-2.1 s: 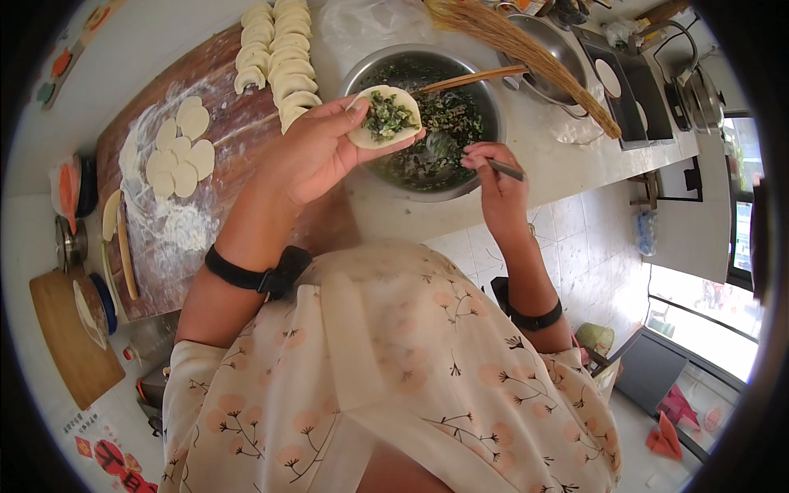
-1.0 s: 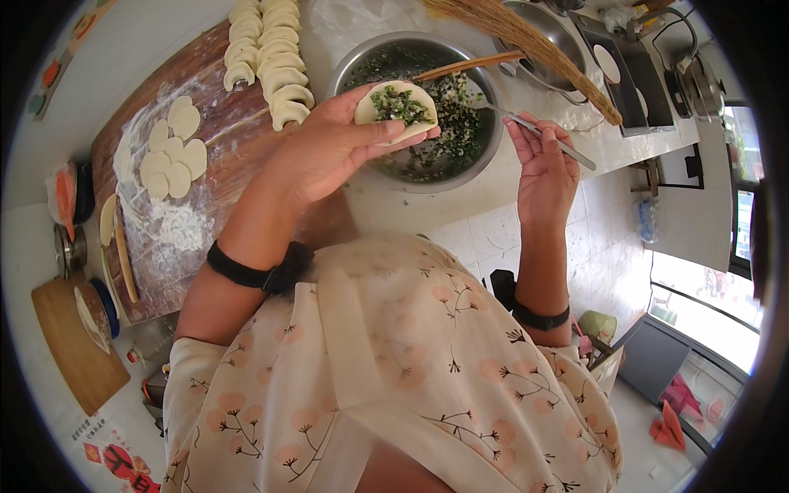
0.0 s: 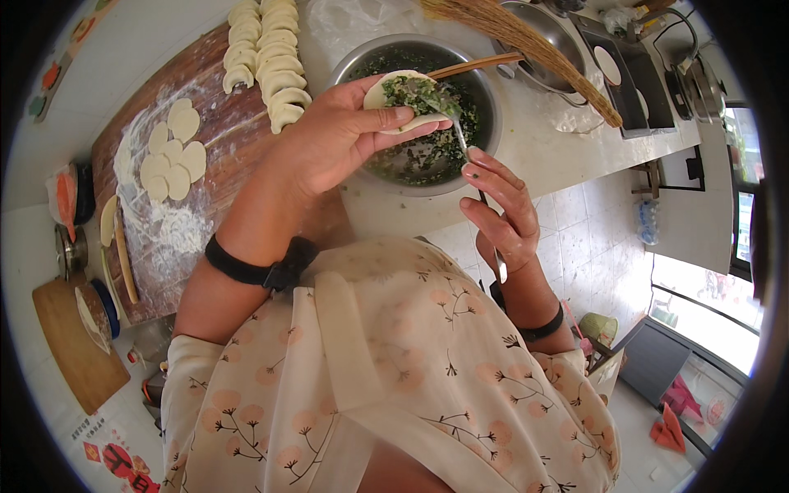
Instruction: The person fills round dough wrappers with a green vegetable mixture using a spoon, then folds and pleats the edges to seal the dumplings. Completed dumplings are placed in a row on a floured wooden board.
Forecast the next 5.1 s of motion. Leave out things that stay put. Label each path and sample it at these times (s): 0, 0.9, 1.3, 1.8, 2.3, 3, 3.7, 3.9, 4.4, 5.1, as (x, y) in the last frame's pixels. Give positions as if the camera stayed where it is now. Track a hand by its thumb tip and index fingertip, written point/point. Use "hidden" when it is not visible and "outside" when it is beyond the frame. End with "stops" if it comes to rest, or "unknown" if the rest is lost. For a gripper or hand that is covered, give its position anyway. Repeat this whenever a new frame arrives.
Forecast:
round dough wrapper with green filling: (408, 101) (404, 123) (408, 131) (396, 123) (375, 108) (379, 99) (392, 103) (392, 104) (399, 96) (399, 110)
metal spoon: (470, 166) (498, 131) (490, 146) (498, 136) (516, 129) (379, 173) (374, 131) (372, 113) (366, 66) (366, 66)
left hand: (411, 107)/(425, 85) (383, 121)/(423, 98) (390, 127)/(427, 108) (382, 101)/(413, 97) (356, 91)/(384, 88) (367, 85)/(391, 82) (378, 85)/(404, 80) (379, 89)/(405, 85) (394, 86)/(413, 79) (401, 93)/(419, 82)
right hand: (458, 199)/(464, 195) (552, 164)/(539, 156) (534, 155)/(525, 153) (550, 143)/(536, 145) (547, 142)/(534, 138) (397, 184)/(384, 176) (379, 172)/(366, 156) (412, 146)/(416, 120) (434, 135)/(420, 108) (412, 138)/(411, 127)

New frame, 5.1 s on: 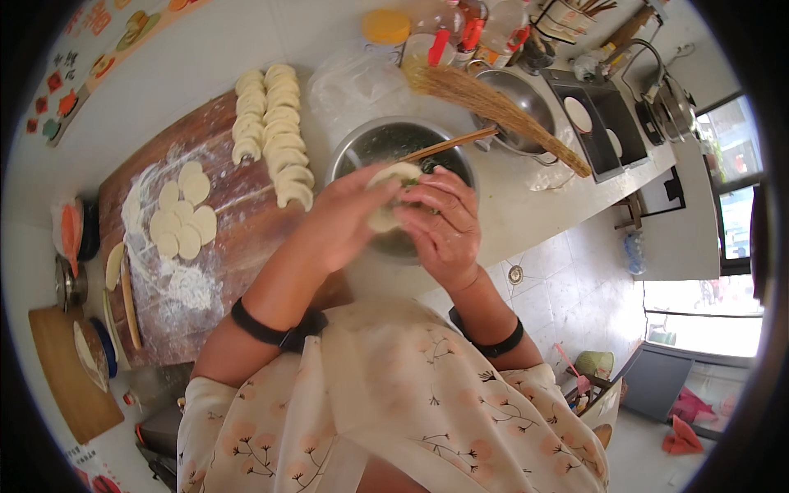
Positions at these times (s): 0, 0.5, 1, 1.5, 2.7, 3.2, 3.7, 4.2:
round dough wrapper with green filling: (392, 195) (385, 194) (382, 191) (377, 188) (388, 195) (421, 168) (436, 164) (440, 171)
left hand: (393, 180)/(407, 168) (392, 185)/(397, 165) (387, 187)/(391, 167) (378, 184)/(383, 162) (386, 176)/(399, 176) (404, 148)/(417, 146) (427, 180)/(430, 160) (434, 181)/(438, 155)
right hand: (403, 217)/(402, 211) (401, 215)/(409, 199) (405, 196)/(408, 181) (426, 181)/(428, 172) (403, 205)/(411, 194) (438, 184)/(448, 177) (448, 183)/(457, 171) (453, 180)/(462, 169)

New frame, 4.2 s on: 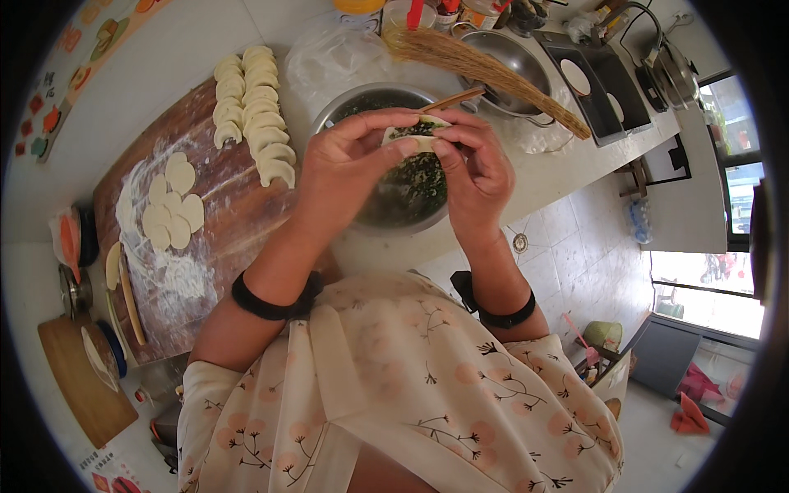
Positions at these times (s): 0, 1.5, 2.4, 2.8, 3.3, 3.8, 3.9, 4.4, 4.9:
round dough wrapper with green filling: (417, 133) (401, 142) (404, 142) (406, 148) (403, 148) (408, 143) (409, 142) (404, 146) (399, 146)
left hand: (409, 144)/(413, 117) (400, 151)/(404, 124) (402, 151)/(407, 129) (403, 149)/(406, 135) (397, 148)/(397, 134) (395, 141)/(402, 121) (395, 140)/(399, 121) (392, 140)/(399, 126) (390, 143)/(395, 129)
right hand: (432, 142)/(440, 129) (424, 146)/(430, 138) (426, 143)/(429, 131) (425, 143)/(429, 134) (420, 142)/(423, 130) (418, 142)/(432, 133) (417, 144)/(432, 137) (416, 147)/(424, 140) (408, 142)/(415, 127)

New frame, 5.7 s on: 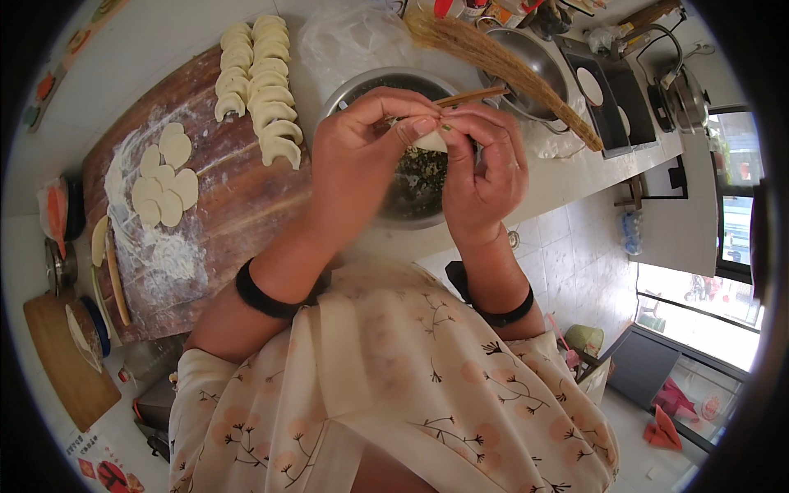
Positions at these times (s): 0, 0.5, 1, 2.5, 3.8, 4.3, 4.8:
round dough wrapper with green filling: (429, 137) (432, 120) (416, 122) (411, 122) (400, 116) (408, 123) (421, 137)
left hand: (426, 124)/(426, 117) (406, 120)/(407, 105) (398, 115)/(410, 99) (381, 123)/(393, 121) (390, 112)/(398, 88) (391, 117)/(406, 104) (406, 126)/(418, 106)
right hand: (444, 122)/(451, 119) (454, 108)/(463, 102) (435, 110)/(442, 104) (438, 105)/(447, 101) (428, 124)/(437, 111) (423, 127)/(440, 118) (441, 130)/(449, 116)

